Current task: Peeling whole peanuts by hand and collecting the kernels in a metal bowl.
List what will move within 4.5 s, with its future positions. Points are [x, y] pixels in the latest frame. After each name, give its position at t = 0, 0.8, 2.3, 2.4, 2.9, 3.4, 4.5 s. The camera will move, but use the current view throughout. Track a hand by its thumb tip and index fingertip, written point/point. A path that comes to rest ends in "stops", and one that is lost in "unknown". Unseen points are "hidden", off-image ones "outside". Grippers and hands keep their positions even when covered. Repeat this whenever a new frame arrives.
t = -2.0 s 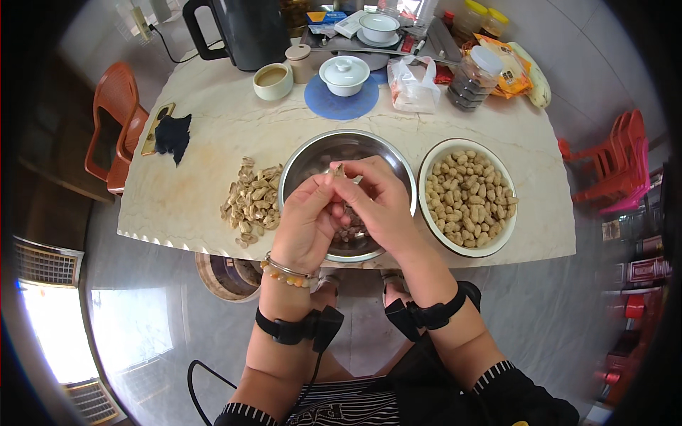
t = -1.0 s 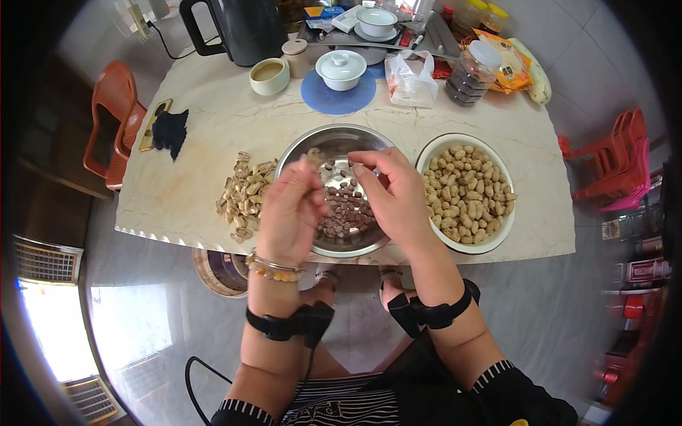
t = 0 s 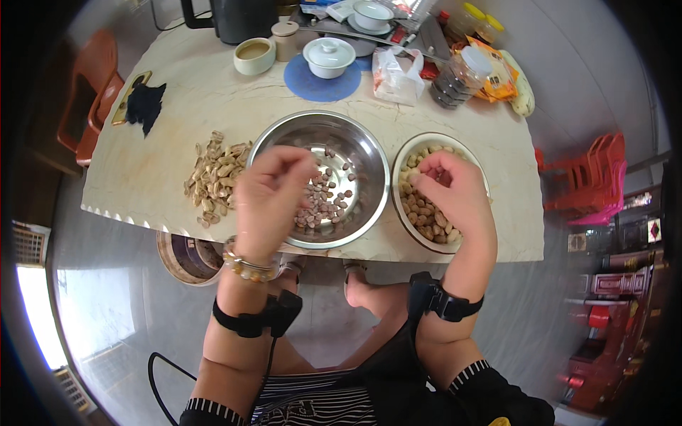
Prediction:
peanut in shell: [416, 174] [331, 169] [319, 178] [320, 178] [329, 163] [333, 162] [322, 168]
left hand: [310, 161]/[311, 154] [325, 173]/[325, 159] [311, 166]/[312, 174] [307, 160]/[313, 174] [314, 156]/[333, 174] [320, 158]/[335, 185] [311, 149]/[335, 181]
right hand: [417, 181]/[423, 176] [335, 170]/[329, 174] [317, 185]/[330, 190] [316, 183]/[328, 189] [328, 168]/[338, 166] [327, 167]/[339, 176] [340, 161]/[331, 163]

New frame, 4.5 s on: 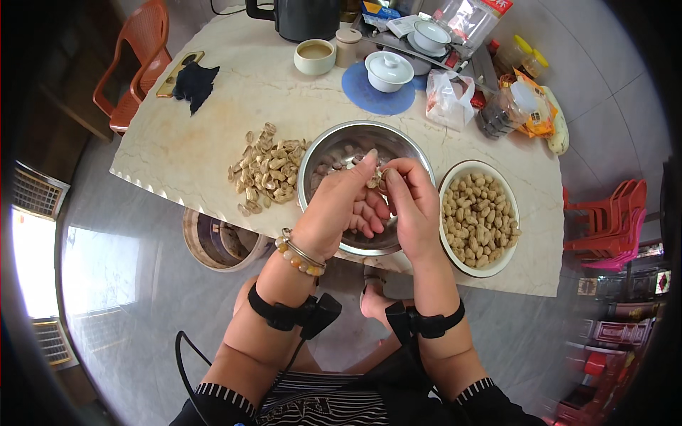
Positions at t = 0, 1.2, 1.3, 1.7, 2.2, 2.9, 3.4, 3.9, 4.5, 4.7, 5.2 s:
peanut in shell: [376, 178] [359, 158] [355, 157] [365, 161] [294, 133] hidden hidden hidden hidden hidden hidden
peanut in shell: hidden hidden hidden hidden hidden hidden [457, 187] [397, 177] [389, 178] [390, 181] [382, 180]
left hand: [370, 159]/[386, 192] [359, 157]/[373, 170] [356, 154]/[370, 168] [365, 158]/[372, 175] [300, 134]/[305, 137] [278, 140]/[273, 131] [342, 154]/[348, 147] [385, 170]/[399, 186] [385, 178]/[381, 182] [392, 184]/[390, 166] [372, 166]/[386, 166]
right hand: [394, 174]/[384, 175] [389, 179]/[384, 154] [383, 182]/[384, 154] [375, 181]/[381, 174] [367, 195]/[372, 176] [469, 223]/[473, 213] [457, 196]/[459, 177] [404, 182]/[401, 160] [390, 181]/[373, 173] [388, 183]/[377, 181] [378, 187]/[374, 181]

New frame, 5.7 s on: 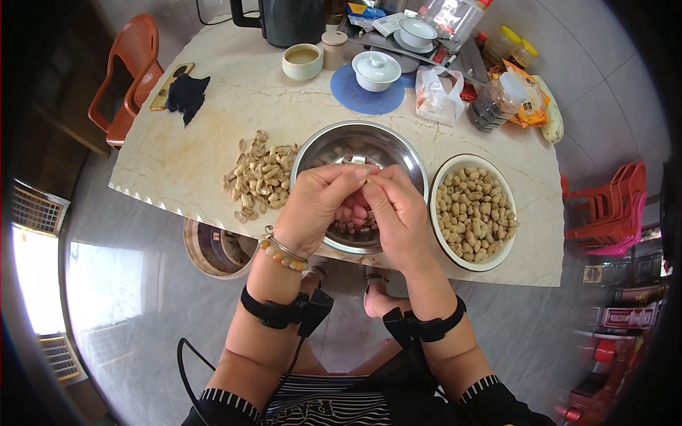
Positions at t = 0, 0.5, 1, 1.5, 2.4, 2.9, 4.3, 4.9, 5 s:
peanut in shell: [369, 180] [377, 173] [373, 175] [375, 171] [262, 142] hidden hidden hidden hidden
peanut in shell: hidden hidden hidden hidden hidden [459, 198] [381, 182] [384, 180] [377, 182]
left hand: [358, 170]/[373, 174] [348, 164]/[370, 157] [363, 168]/[373, 188] [363, 168]/[371, 184] [262, 147]/[258, 151] [275, 142]/[273, 142] [383, 190]/[389, 167] [381, 182]/[388, 169] [369, 173]/[384, 168]
right hand: [367, 187]/[359, 184] [387, 173]/[363, 161] [383, 173]/[355, 161] [376, 175]/[359, 161] [435, 180]/[431, 172] [463, 198]/[467, 196] [380, 191]/[375, 186] stops

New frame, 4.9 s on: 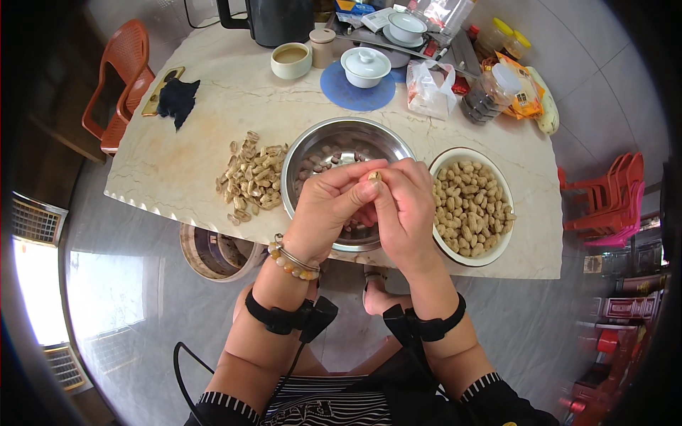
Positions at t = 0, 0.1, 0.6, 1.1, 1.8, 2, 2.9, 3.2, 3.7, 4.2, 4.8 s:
peanut in shell: [375, 177] [368, 179] [372, 169] [363, 167] [356, 166] [353, 166] [333, 147] [337, 148] [327, 145] [315, 138] [352, 152]
left hand: [372, 179]/[380, 165] [359, 170]/[375, 165] [360, 165]/[378, 188] [345, 160]/[366, 183] [332, 148]/[357, 178] [332, 148]/[354, 180] [316, 148]/[345, 161] [321, 148]/[346, 163] [312, 145]/[340, 159] [296, 140]/[325, 142] [341, 149]/[362, 160]
right hand: [371, 185]/[372, 182] [368, 185]/[368, 180] [371, 176]/[361, 161] [366, 176]/[355, 163] [361, 174]/[358, 150] [363, 180]/[365, 157] [341, 191]/[335, 191] [347, 188]/[346, 190] [338, 185]/[345, 200] [359, 178]/[359, 162] [358, 173]/[362, 158]

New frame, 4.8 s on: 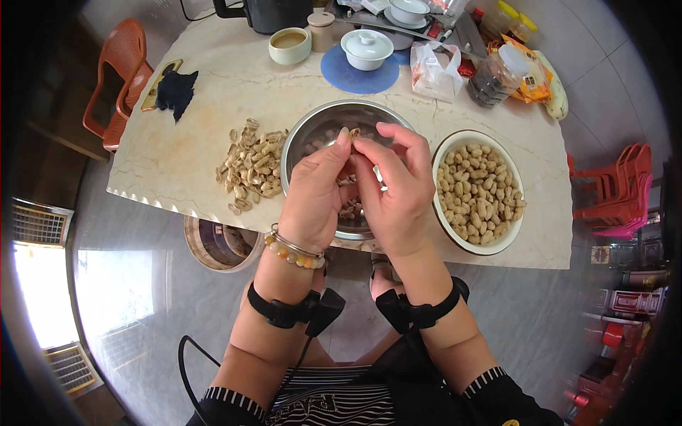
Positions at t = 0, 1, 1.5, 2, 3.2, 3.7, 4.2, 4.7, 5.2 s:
peanut in shell: [354, 135] [296, 176] hidden hidden hidden hidden hidden hidden hidden
peanut in shell: hidden hidden hidden hidden [405, 167] [385, 162] [385, 160] [379, 151] [368, 149]
left hand: [342, 133]/[365, 143] [298, 132]/[308, 142] [349, 146]/[349, 153] [269, 127]/[279, 133] [390, 162]/[394, 147] [378, 164]/[385, 134] [380, 163]/[390, 144] [366, 149]/[384, 164] [347, 141]/[372, 154]
right hand: [361, 157]/[364, 141] [358, 206]/[352, 202] [367, 169]/[363, 161] [408, 163]/[406, 154] [406, 174]/[414, 155] [377, 167]/[366, 163] [373, 166]/[373, 163] [374, 157]/[361, 139] [365, 161]/[353, 150]

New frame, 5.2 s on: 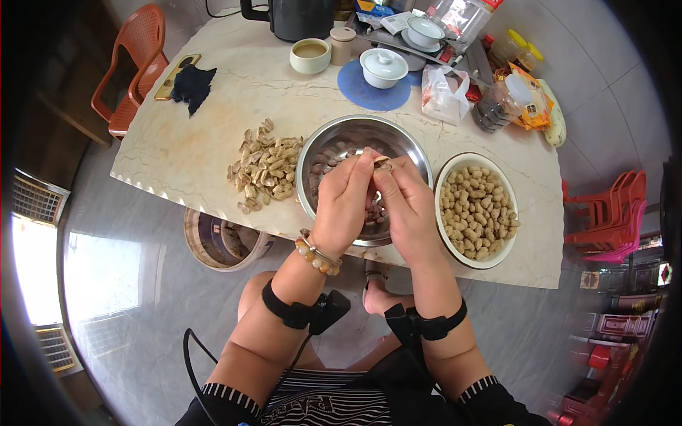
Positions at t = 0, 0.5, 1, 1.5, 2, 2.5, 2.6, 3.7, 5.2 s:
peanut in shell: [382, 163] [379, 167] [377, 175] [374, 161] [381, 168] [366, 157] [366, 159] [364, 158] hidden
left hand: [363, 153]/[383, 168] [363, 150]/[375, 182] [373, 154]/[379, 183] [371, 160]/[376, 176] [368, 159]/[371, 174] [361, 152]/[364, 169] [360, 153]/[364, 170] [360, 151]/[363, 163] [372, 166]/[372, 157]
right hand: [378, 173]/[366, 162] [384, 172]/[383, 162] [384, 174]/[382, 169] [382, 173]/[378, 167] [388, 169]/[379, 164] [378, 169]/[373, 157] [369, 174]/[370, 163] [378, 173]/[367, 165] [449, 190]/[444, 180]

